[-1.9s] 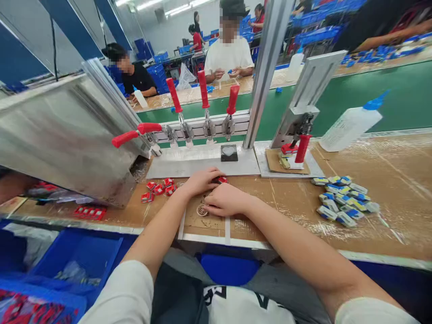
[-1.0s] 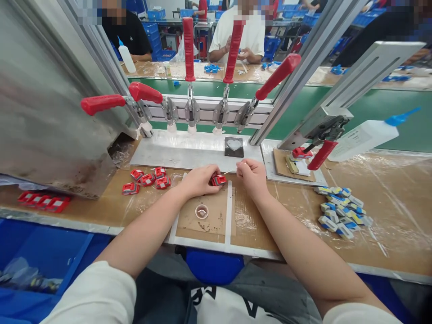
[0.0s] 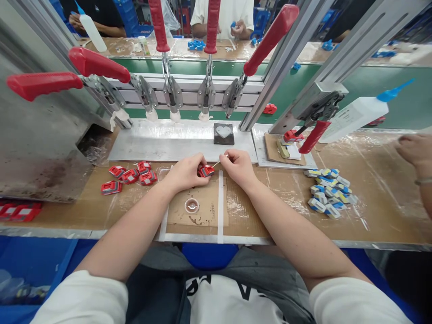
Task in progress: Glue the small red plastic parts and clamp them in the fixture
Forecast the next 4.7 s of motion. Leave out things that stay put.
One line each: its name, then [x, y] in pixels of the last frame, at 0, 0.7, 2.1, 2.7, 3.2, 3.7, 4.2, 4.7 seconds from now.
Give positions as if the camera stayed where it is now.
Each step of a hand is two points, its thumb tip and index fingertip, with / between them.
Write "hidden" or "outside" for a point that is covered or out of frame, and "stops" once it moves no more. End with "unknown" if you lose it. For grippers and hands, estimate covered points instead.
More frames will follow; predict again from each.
red toy car shell: [206, 170] [206, 169] [205, 170] [202, 161] [206, 156] [205, 156] [200, 151] [203, 156]
thin glue applicator stick: [217, 163] [213, 165] [217, 164] [191, 200] stops
blue, yellow and white plastic insert: hidden hidden hidden hidden [320, 192] [253, 169] [220, 159] [227, 162]
left hand: [207, 178]/[205, 169] [205, 177]/[205, 169] [205, 177]/[204, 169] [212, 170]/[204, 158] [212, 165]/[204, 153] [212, 164]/[205, 152] [201, 159]/[204, 147] [206, 163]/[206, 149]
right hand: [220, 157]/[229, 165] [215, 158]/[224, 167] [221, 157]/[230, 165] [191, 205]/[204, 197] [317, 191]/[321, 196] [256, 166]/[248, 163] [216, 159]/[216, 167] [230, 147]/[225, 172]

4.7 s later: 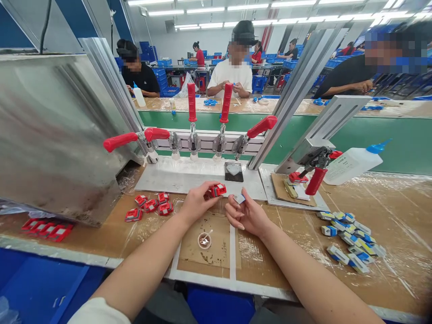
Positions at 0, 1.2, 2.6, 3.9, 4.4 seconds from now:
red toy car shell: [217, 191] [225, 190] [233, 165] stops
blue, yellow and white plastic insert: [239, 199] [227, 197] hidden hidden hidden
red-handled toggle clamp lever: [262, 126] [262, 126] [262, 126] [243, 162] [240, 165]
left hand: [219, 198]/[220, 185] [229, 204]/[228, 185] [236, 166]/[233, 161] [235, 174]/[233, 165] [171, 218]/[168, 213]
right hand: [241, 187]/[237, 208] [228, 194]/[226, 203] [252, 163]/[253, 150] [232, 184]/[231, 178] [204, 237]/[216, 241]

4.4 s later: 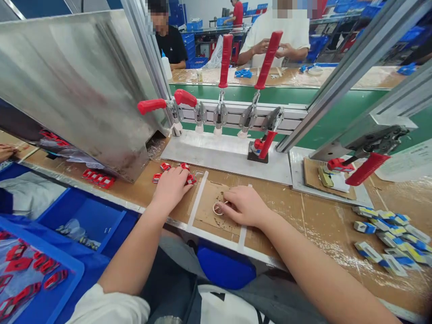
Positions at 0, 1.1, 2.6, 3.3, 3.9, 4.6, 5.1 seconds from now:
thin glue applicator stick: hidden [252, 174] [250, 175] [250, 174] [223, 205] stops
red toy car shell: [188, 178] [240, 177] [240, 175] [238, 175] [236, 168] [242, 170] [238, 168]
blue, yellow and white plastic insert: hidden hidden hidden hidden hidden [285, 196] [257, 175]
left hand: [190, 185]/[187, 181] [241, 186]/[241, 177] [239, 183]/[240, 175] [237, 184]/[238, 175] [240, 177]/[238, 168] [245, 179]/[246, 168] [240, 176]/[244, 166]
right hand: [218, 205]/[230, 210] [256, 168]/[264, 180] [252, 171]/[258, 181] [252, 171]/[259, 184] [251, 204]/[257, 198] [279, 200]/[280, 195] [250, 179]/[254, 172]

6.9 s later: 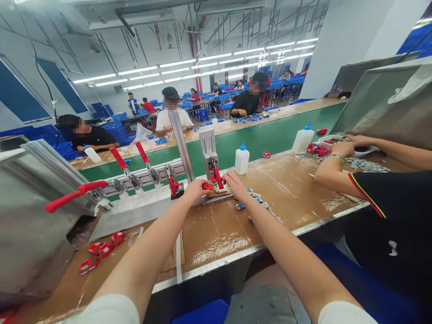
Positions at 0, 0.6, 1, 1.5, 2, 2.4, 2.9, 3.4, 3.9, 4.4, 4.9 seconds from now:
red toy car shell: [207, 186] [211, 179] [214, 179] stops
red-handled toggle clamp lever: [219, 179] [215, 151] [218, 170] [218, 177] [216, 180] stops
assembled red toy car: hidden hidden hidden hidden [237, 184] [254, 167] [253, 161] [252, 156] hidden hidden hidden
red toy car shell: hidden hidden hidden hidden hidden hidden hidden hidden [112, 241] [115, 243] [139, 220]
left hand: [210, 193]/[209, 187] [217, 183]/[213, 178] [221, 183]/[216, 179] [221, 184]/[217, 179] [211, 189]/[208, 185] [142, 224]/[146, 215] [117, 242]/[120, 244] [119, 249]/[122, 250] [116, 256]/[120, 256] [118, 250]/[115, 241] [146, 223]/[143, 215]
right hand: [224, 173]/[224, 181] [218, 146]/[212, 145] [219, 169]/[217, 170] [220, 188]/[217, 186] [234, 181]/[234, 177] [258, 173]/[256, 167] [237, 164]/[245, 159] [237, 168]/[244, 162] unknown

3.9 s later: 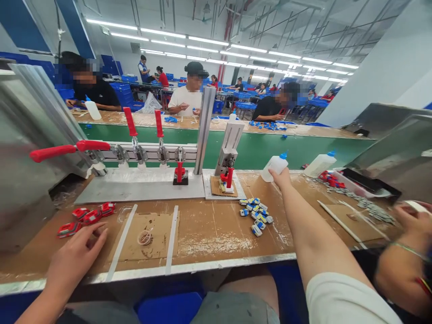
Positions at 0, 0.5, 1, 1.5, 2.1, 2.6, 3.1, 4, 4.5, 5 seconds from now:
thin glue applicator stick: [147, 235] [147, 235] [151, 229] [153, 231] [172, 197] [173, 198] [174, 198] [172, 200] stops
white glue bottle with blue nozzle: [265, 168] [274, 169] stops
red toy car shell: [107, 209] [109, 212] [140, 195] [162, 201] [165, 201] stops
left hand: [108, 226]/[111, 227] [111, 219]/[108, 209] [146, 200]/[144, 190] [170, 211]/[171, 197] [171, 211]/[173, 198] stops

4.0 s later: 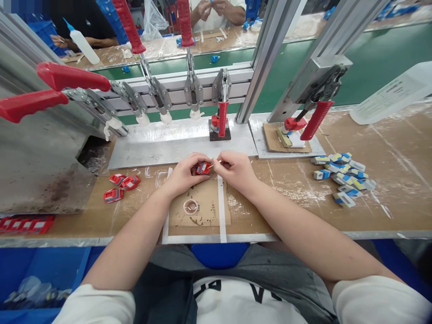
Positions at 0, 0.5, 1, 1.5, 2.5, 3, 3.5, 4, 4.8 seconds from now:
thin glue applicator stick: [212, 165] [213, 166] [212, 166] [205, 180] [192, 206] stops
red toy car shell: [203, 168] [202, 169] [203, 168] [196, 159] [270, 188] [234, 174] [215, 160] [218, 152] [207, 145]
blue, yellow and white plastic insert: hidden hidden hidden hidden [299, 159] [276, 163] [226, 158] [225, 150] [215, 147]
left hand: [210, 177]/[211, 164] [210, 177]/[211, 164] [210, 176]/[210, 164] [206, 169]/[202, 151] [282, 201]/[267, 177] [245, 186]/[233, 167] [215, 167]/[214, 155] [209, 157]/[217, 150] [211, 152]/[209, 138]
right hand: [214, 161]/[226, 170] [215, 158]/[224, 168] [214, 159]/[223, 168] [183, 211]/[198, 202] [294, 165]/[293, 158] [284, 169]/[268, 155] [221, 166]/[229, 157] [218, 159]/[225, 153] [222, 132]/[223, 142]

